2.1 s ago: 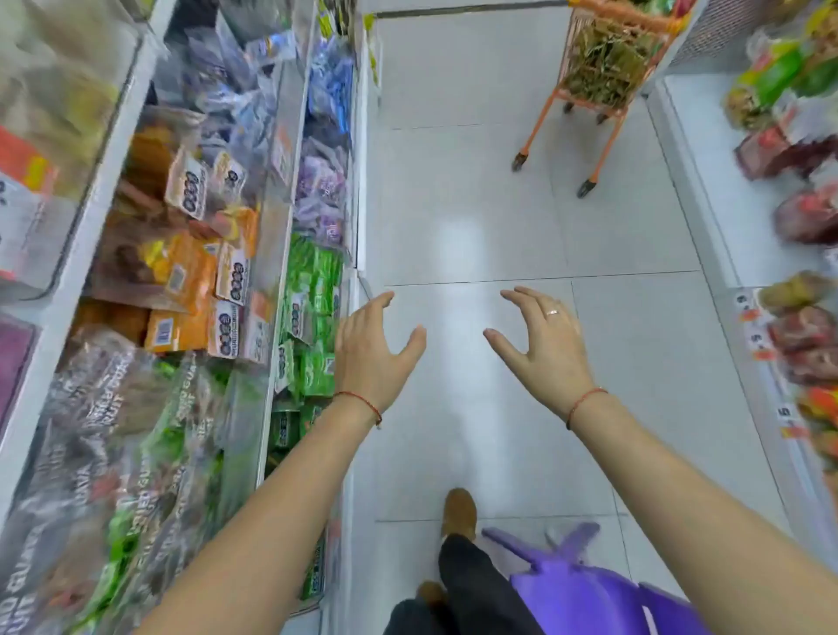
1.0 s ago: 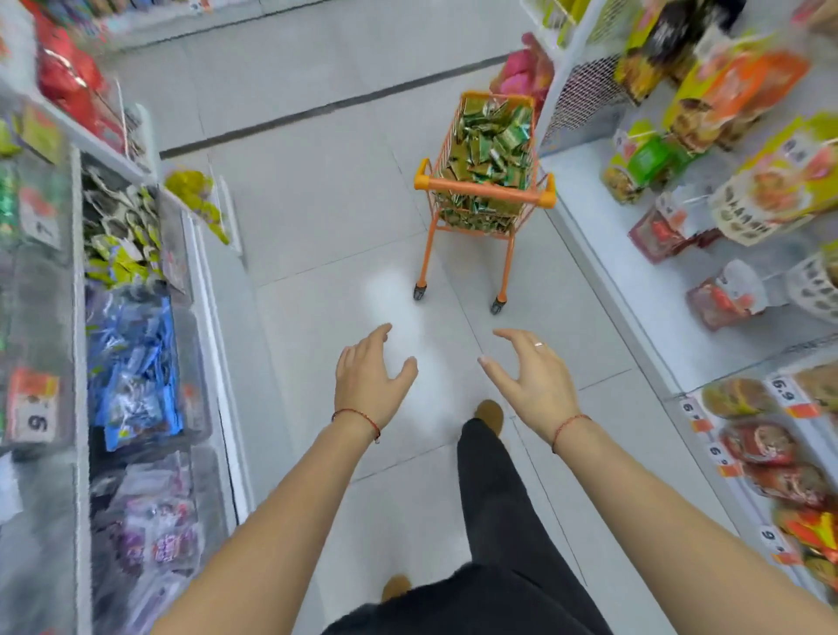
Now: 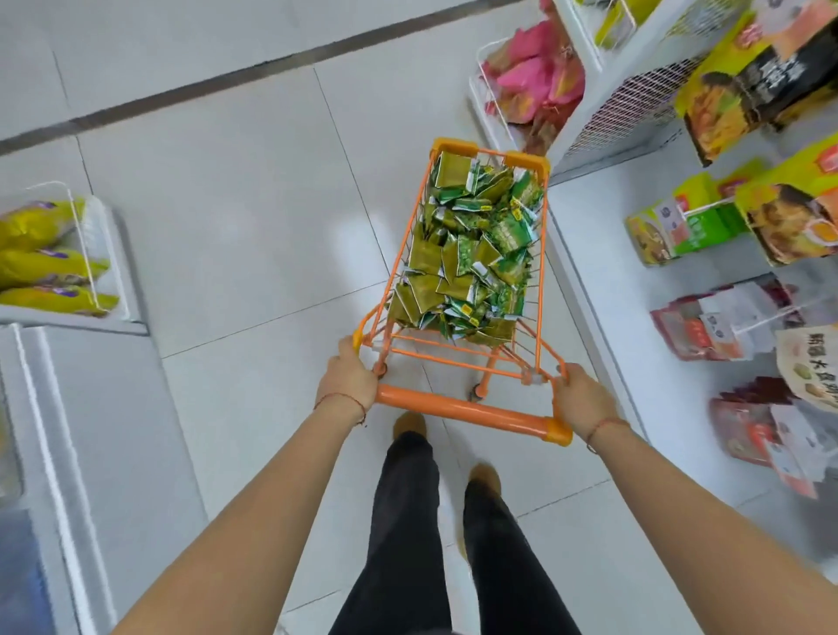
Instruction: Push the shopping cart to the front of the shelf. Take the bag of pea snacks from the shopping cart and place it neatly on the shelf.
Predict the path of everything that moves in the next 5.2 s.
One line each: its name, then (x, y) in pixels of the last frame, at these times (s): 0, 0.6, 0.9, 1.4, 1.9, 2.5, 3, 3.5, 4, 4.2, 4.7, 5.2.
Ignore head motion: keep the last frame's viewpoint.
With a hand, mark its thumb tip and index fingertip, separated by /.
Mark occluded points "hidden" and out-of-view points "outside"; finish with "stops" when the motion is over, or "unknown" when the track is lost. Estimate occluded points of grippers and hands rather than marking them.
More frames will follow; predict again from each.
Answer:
small orange shopping cart: (469, 268) (431, 328) (397, 389) (350, 513) outside outside outside outside outside outside outside outside
left hand: (361, 367)/(351, 339) (326, 515)/(319, 473) (303, 634)/(283, 592) outside outside outside outside outside outside outside outside outside
right hand: (562, 373)/(559, 372) (543, 481)/(532, 433) (521, 564)/(520, 520) outside outside outside outside outside outside outside outside outside

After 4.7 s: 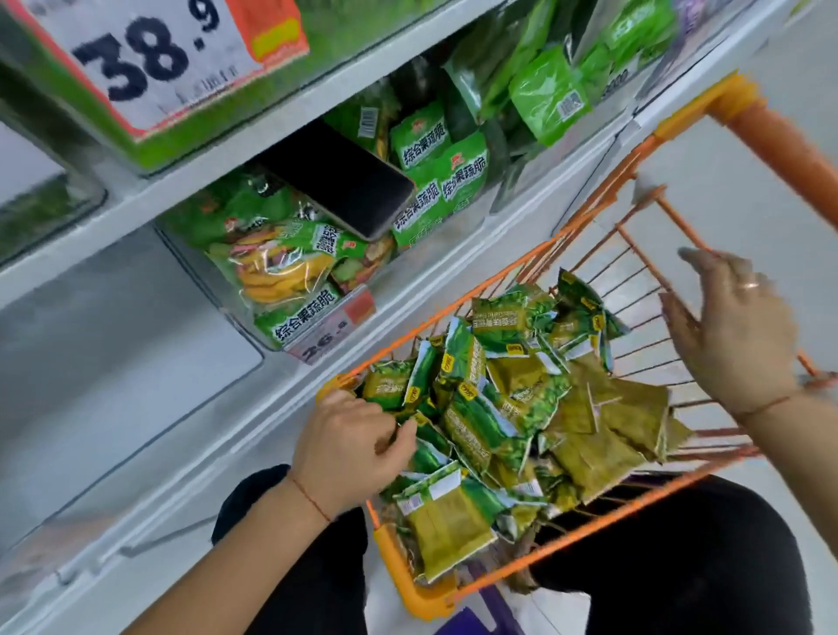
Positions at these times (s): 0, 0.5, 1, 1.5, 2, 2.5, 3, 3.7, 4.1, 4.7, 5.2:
small orange shopping cart: (543, 406) (479, 357) (428, 372) (389, 402) (361, 461) (345, 472) stops
stack of green pea snack packets: hidden hidden hidden (282, 498) (224, 528) (176, 584) (199, 461) (129, 540) (156, 544) (192, 493) (157, 549)
left hand: (409, 415)/(372, 456) (332, 479)/(287, 497) (214, 513)/(199, 527) (146, 540)/(121, 615) (80, 607)/outside outside outside (61, 606)/outside (100, 601)/(65, 579) outside/(197, 581) (135, 601)/outside
right hand: (673, 290)/(695, 256) (576, 346)/(589, 323) (505, 375)/(513, 362) (440, 434)/(463, 384) (167, 613)/(151, 546) (171, 617)/(194, 590) (163, 510)/(201, 423) (145, 524)/(109, 557) (109, 586)/(110, 579) (166, 517)/(167, 511) (143, 583)/(108, 597)

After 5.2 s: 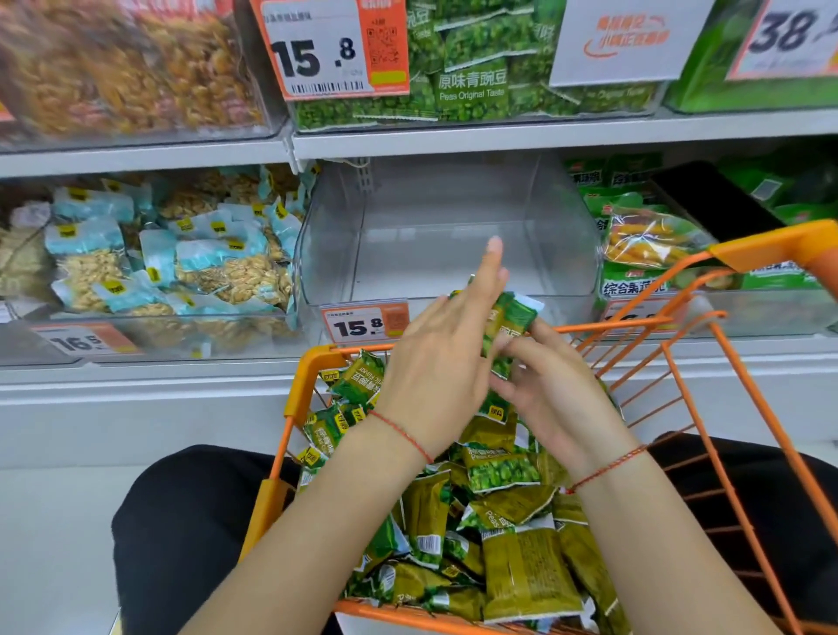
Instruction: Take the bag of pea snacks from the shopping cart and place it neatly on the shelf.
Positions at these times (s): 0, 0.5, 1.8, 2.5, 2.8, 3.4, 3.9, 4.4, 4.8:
stack of green pea snack packets: (504, 330) (488, 323) (524, 323) (473, 330) (467, 332) (410, 221) (375, 231) (373, 230) (365, 226)
left hand: (502, 335)/(500, 233) (474, 335)/(428, 271) (433, 349)/(428, 333) (477, 312)/(455, 300) (497, 320)/(478, 301) (297, 219)/(311, 217) (315, 236)/(306, 217) stops
right hand: (487, 342)/(492, 319) (512, 319)/(500, 313) (525, 306)/(531, 308) (494, 316)/(491, 315) (483, 315)/(466, 309) (397, 228)/(403, 212) (363, 234)/(369, 230) (374, 251)/(381, 227) (357, 240)/(368, 219)

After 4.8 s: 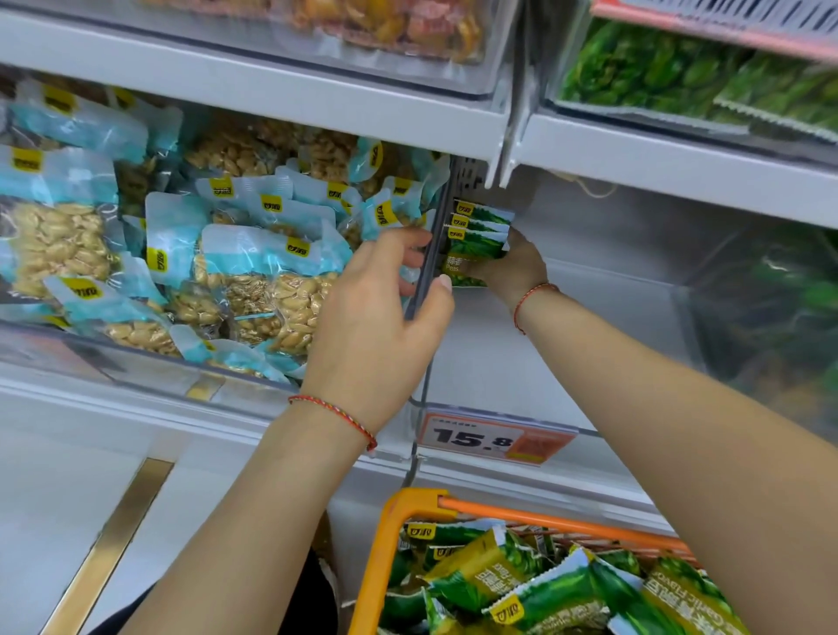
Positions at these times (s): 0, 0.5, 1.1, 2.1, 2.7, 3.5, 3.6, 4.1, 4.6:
left hand: (446, 274)/(435, 234) (448, 273)/(435, 233) (472, 350)/(492, 313) outside outside outside outside outside outside
right hand: (457, 261)/(475, 233) (458, 274)/(482, 226) (593, 351)/(575, 330) outside outside/(758, 565) outside/(809, 613) outside outside outside

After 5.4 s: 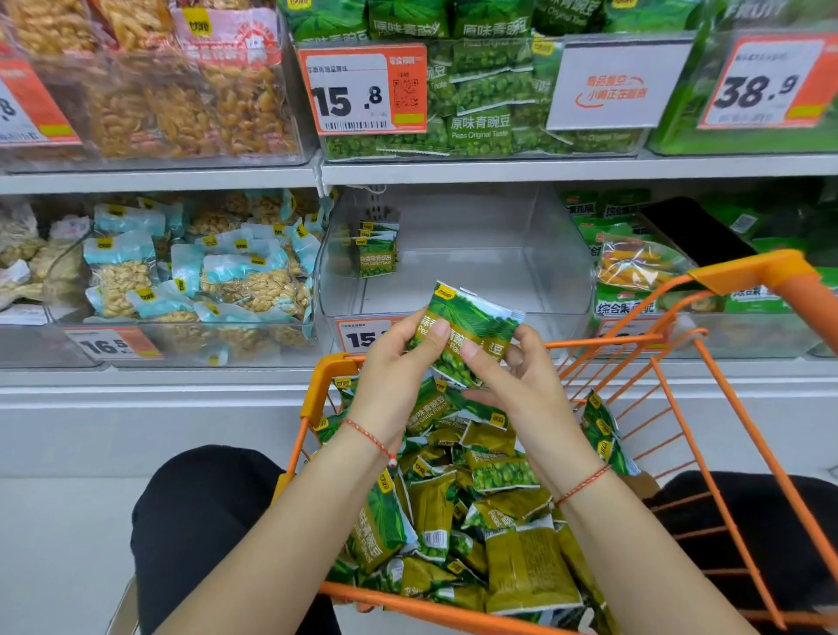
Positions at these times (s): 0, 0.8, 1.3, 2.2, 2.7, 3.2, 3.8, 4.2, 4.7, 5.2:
stack of green pea snack packets: (465, 335) (404, 274) (380, 276) (377, 273) (376, 270) (373, 273) (376, 284) stops
stack of green pea snack packets: hidden hidden hidden hidden hidden hidden (403, 400) (414, 407) (462, 406) (458, 404)
left hand: (445, 323)/(457, 312) (296, 231)/(314, 224) (311, 246)/(320, 239) (304, 245)/(310, 233) (306, 249)/(313, 234) (307, 248)/(314, 235) (364, 379)/(385, 377) (362, 440)/(352, 446) (385, 427)/(413, 426) (424, 370)/(425, 375)
right hand: (460, 345)/(482, 316) (383, 273)/(411, 256) (362, 287)/(380, 268) (369, 290)/(394, 272) (364, 281)/(395, 279) (362, 285)/(399, 286) (386, 299)/(399, 296) (427, 392)/(425, 382) (442, 397)/(471, 362) (464, 364)/(461, 363)

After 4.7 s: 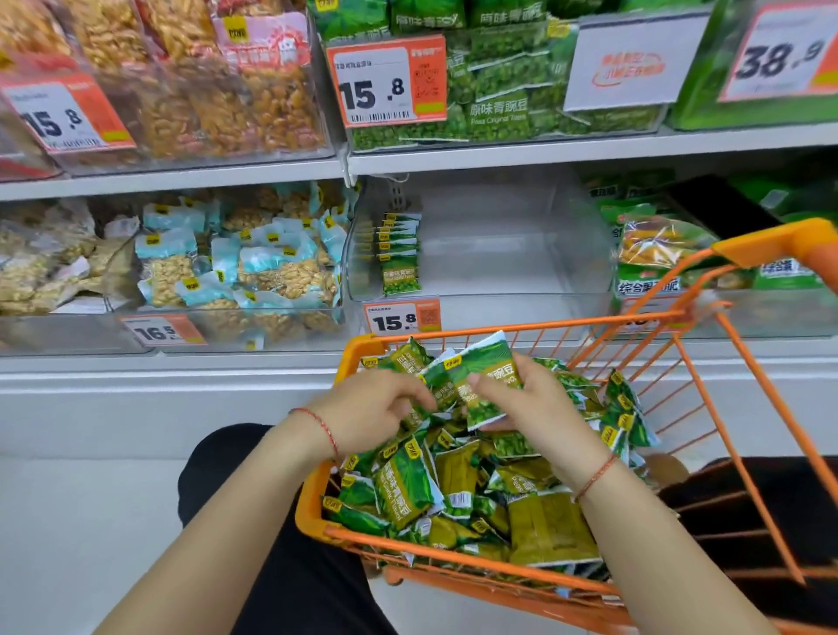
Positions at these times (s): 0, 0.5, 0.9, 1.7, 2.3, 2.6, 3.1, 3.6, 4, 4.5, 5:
stack of green pea snack packets: (484, 380) (480, 376) (532, 359) (511, 356) (511, 365) (501, 367) (492, 367) (480, 326) (434, 268) (411, 277) (402, 287)
left hand: (411, 400)/(438, 400) (447, 344)/(448, 348) (398, 335)/(404, 321) (469, 341)/(466, 339) (474, 321)/(469, 309) (497, 336)/(486, 316) (516, 330)/(513, 316) (474, 308)/(482, 301) (429, 256)/(434, 248) (300, 229)/(317, 222) (293, 221)/(311, 214)
right hand: (465, 369)/(492, 339) (485, 335)/(483, 340) (520, 344)/(526, 343) (516, 359)/(509, 348) (517, 345)/(502, 345) (515, 316)/(491, 329) (497, 331)/(481, 328) (472, 320)/(466, 307) (416, 261)/(418, 263) (398, 282)/(407, 278) (395, 293)/(411, 276)

